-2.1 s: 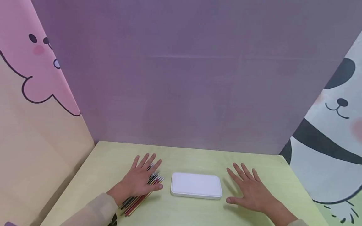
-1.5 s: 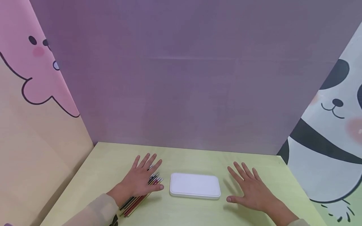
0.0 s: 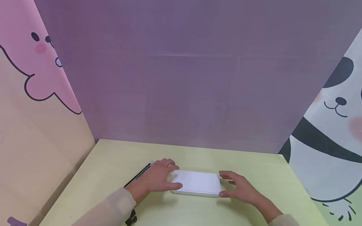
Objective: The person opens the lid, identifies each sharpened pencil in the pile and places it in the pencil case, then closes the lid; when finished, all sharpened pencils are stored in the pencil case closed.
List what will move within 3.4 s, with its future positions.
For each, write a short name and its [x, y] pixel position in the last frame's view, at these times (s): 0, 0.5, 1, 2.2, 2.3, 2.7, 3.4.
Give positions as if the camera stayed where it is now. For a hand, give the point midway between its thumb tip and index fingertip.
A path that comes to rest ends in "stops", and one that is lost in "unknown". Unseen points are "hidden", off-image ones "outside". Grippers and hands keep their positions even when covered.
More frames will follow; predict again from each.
left hand: [187, 174] [196, 181] [200, 185] stops

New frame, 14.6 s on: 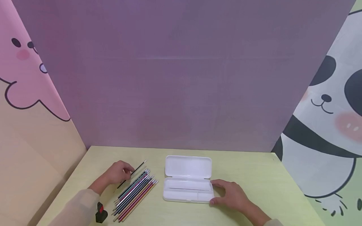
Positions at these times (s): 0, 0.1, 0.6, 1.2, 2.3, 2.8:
dark pencil with white eraser: [132, 174] [133, 171] [156, 167] [188, 175] [188, 188] [188, 188]
left hand: [141, 172] [143, 170] [165, 165] [193, 175] [193, 184] [194, 183]

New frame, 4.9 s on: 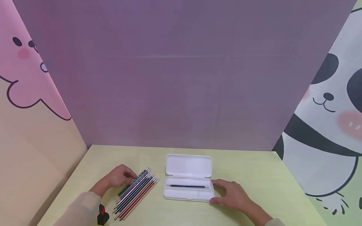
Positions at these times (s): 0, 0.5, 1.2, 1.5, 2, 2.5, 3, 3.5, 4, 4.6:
dark pencil with white lettering: [133, 182] [133, 180] [140, 171] [155, 168] [184, 170] [190, 180] [189, 184] stops
left hand: [143, 178] [143, 178] [150, 169] [164, 166] [192, 169] [198, 178] [196, 181] [197, 183] [196, 183] [177, 175]

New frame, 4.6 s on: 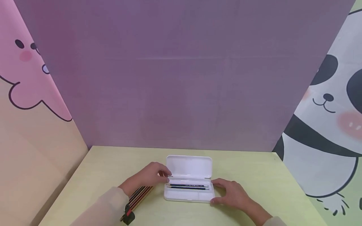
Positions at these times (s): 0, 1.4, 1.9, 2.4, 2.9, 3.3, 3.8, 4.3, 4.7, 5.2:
green pencil with white eraser: hidden [134, 185] [135, 183] [136, 180] [135, 177] [148, 171] [176, 169] [191, 179] [191, 184] [190, 187]
left hand: [177, 176] [145, 178] [146, 178] [145, 177] [144, 176] [157, 169] [183, 169] [197, 178] [196, 183] [194, 183]

